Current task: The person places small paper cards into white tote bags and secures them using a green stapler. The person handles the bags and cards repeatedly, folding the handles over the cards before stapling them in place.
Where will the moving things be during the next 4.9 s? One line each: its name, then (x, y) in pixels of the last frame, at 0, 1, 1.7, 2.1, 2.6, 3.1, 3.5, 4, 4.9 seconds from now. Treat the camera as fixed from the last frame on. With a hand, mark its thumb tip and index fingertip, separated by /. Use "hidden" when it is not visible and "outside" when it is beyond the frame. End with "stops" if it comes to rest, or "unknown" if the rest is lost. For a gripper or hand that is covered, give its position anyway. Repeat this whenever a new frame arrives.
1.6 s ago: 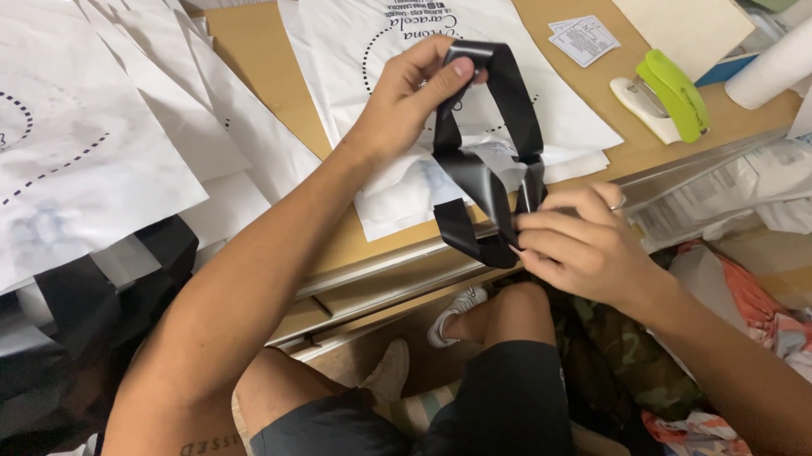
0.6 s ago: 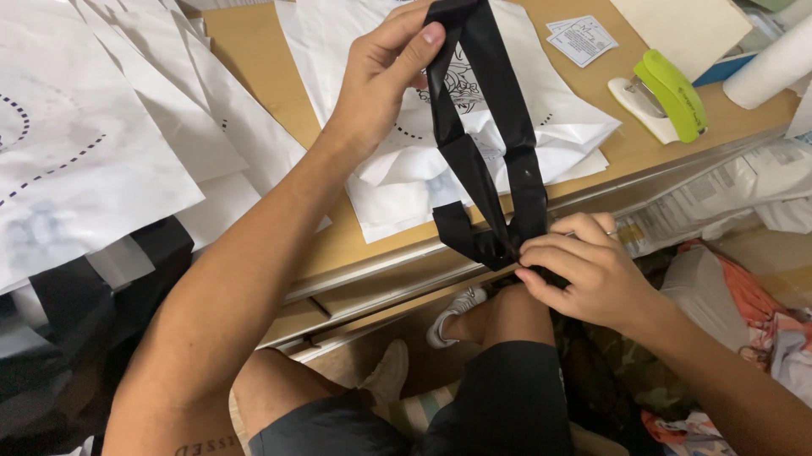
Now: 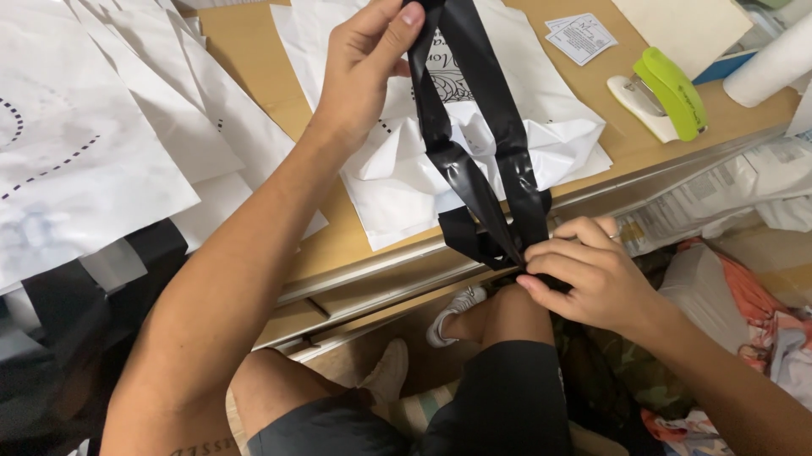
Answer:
white printed tote bag with black handles: (457, 82) (446, 89) (436, 84) (432, 77) (436, 77) (438, 76) (432, 70) (426, 77) (422, 69)
left hand: (415, 10)/(439, 12) (430, 39)/(462, 41) (402, 95)/(395, 62) (403, 91)/(393, 65) (421, 109)/(421, 78) (420, 108)/(425, 77) (509, 198)/(512, 197) (500, 179)/(474, 173) (460, 90)/(485, 136)
right hand: (519, 276)/(531, 273) (464, 207)/(471, 177) (498, 172)/(499, 178) (489, 168)/(486, 166) (476, 175)/(478, 158) (489, 172)/(466, 156) (529, 163)/(515, 143) (512, 135)/(526, 153) (502, 204)/(496, 174)

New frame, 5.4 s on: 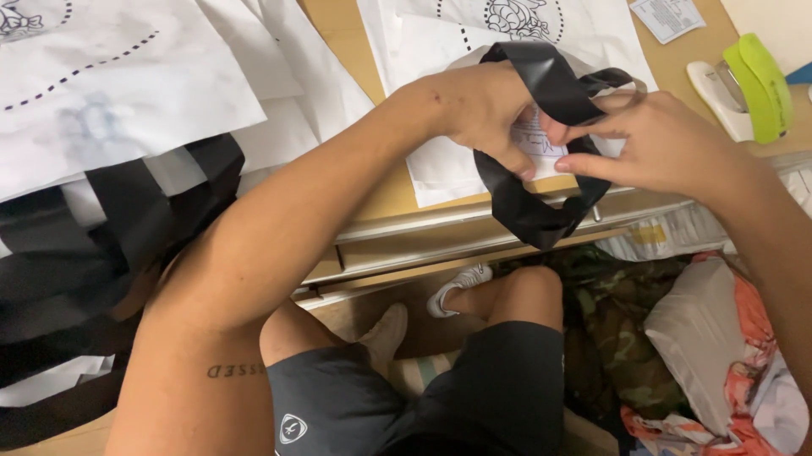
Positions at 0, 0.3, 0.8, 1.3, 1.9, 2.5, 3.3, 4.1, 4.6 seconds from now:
white printed tote bag with black handles: (518, 28) (519, 29) (521, 27) (520, 27) (522, 25) (524, 20) (519, 9) (547, 25) (549, 22)
small printed paper card: (538, 139) (538, 141) (543, 145) (542, 155) (551, 149) (552, 148) (567, 116) (580, 114) (576, 113)
left hand: (528, 182)/(549, 144) (515, 179)/(541, 144) (514, 141)/(540, 136) (524, 169)/(530, 146) (529, 144)/(547, 130) (525, 140)/(532, 130) (549, 108)/(575, 110) (565, 124)/(572, 113) (529, 119)/(559, 102)
right hand: (566, 169)/(564, 142) (570, 178)/(554, 150) (562, 179)/(553, 142) (561, 163)/(557, 154) (564, 154)/(555, 131) (564, 147)/(568, 133) (656, 112)/(674, 141) (686, 88)/(689, 137) (696, 77)/(682, 124)

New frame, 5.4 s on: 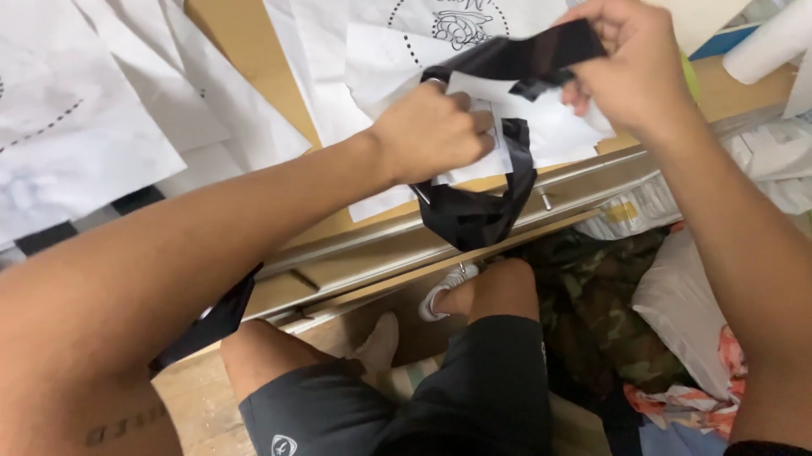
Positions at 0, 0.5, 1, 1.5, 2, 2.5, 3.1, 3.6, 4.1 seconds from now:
green and white stapler: (688, 73) (688, 73) (650, 60) (682, 48) (511, 133) (494, 154) (495, 154) (501, 147) (497, 148)
small printed paper card: (490, 133) (473, 108) (480, 118) (481, 118) (466, 113) (469, 118) (475, 125) stops
left hand: (456, 137)/(452, 145) (461, 107)/(462, 119) (477, 114)/(467, 123) (466, 119)/(459, 119) (483, 104)/(474, 114) (484, 106)/(469, 133) (463, 124)/(463, 117) (462, 107)/(450, 128) (459, 104)/(456, 124)
right hand: (558, 51)/(553, 35) (561, 47)/(589, 7) (641, 79)/(666, 34) (710, 62)/(720, 2) (524, 170)/(516, 118) (485, 181)/(503, 142) (501, 128)/(483, 115) (501, 120)/(506, 101) (504, 114)/(496, 102)

